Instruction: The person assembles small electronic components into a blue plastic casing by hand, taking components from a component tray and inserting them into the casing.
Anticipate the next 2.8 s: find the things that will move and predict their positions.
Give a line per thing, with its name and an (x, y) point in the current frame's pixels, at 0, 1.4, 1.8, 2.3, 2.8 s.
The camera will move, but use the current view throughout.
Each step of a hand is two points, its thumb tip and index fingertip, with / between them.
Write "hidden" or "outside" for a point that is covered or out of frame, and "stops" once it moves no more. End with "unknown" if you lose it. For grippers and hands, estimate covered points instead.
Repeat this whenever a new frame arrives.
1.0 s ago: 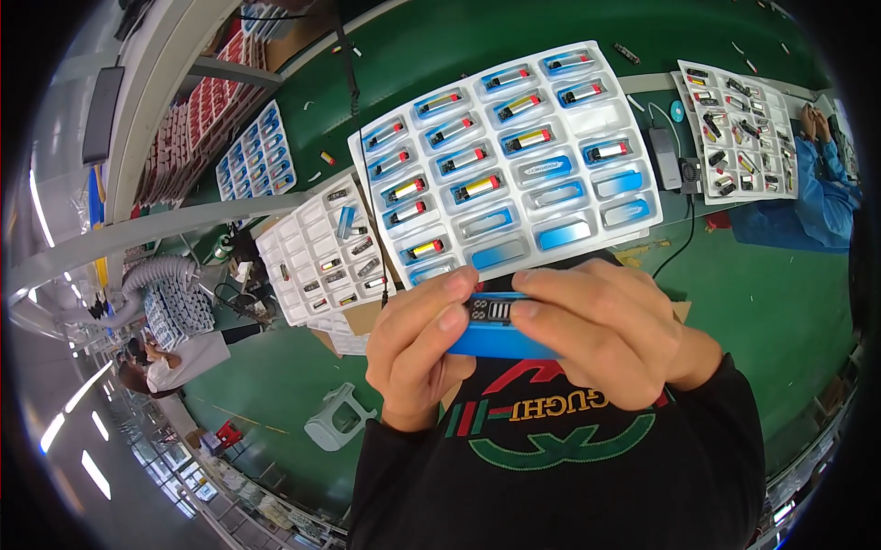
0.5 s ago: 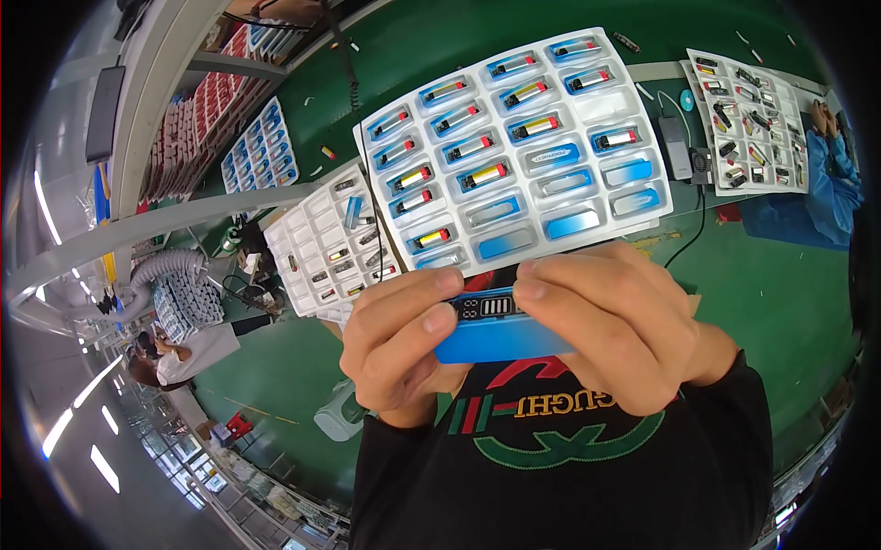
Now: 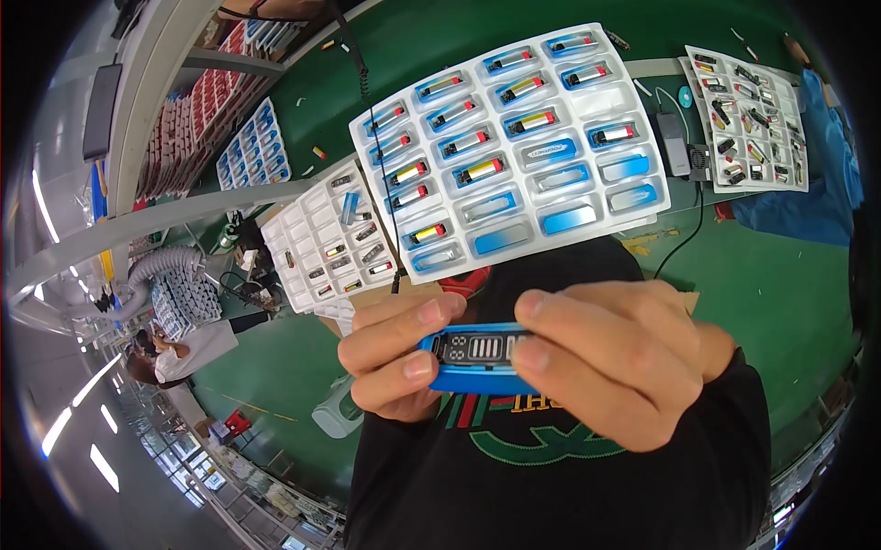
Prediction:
blue plastic casing with battery assembly: (504, 359) (522, 259) (522, 262) (555, 234) (556, 173)
left hand: (488, 373)/(436, 356) (393, 295)/(466, 207) (389, 310)/(467, 214) (534, 247)/(518, 207) (516, 202)/(499, 175)
right hand: (524, 341)/(530, 343) (621, 246)/(561, 201) (618, 247)/(556, 203) (576, 229)/(562, 202) (583, 168)/(574, 147)

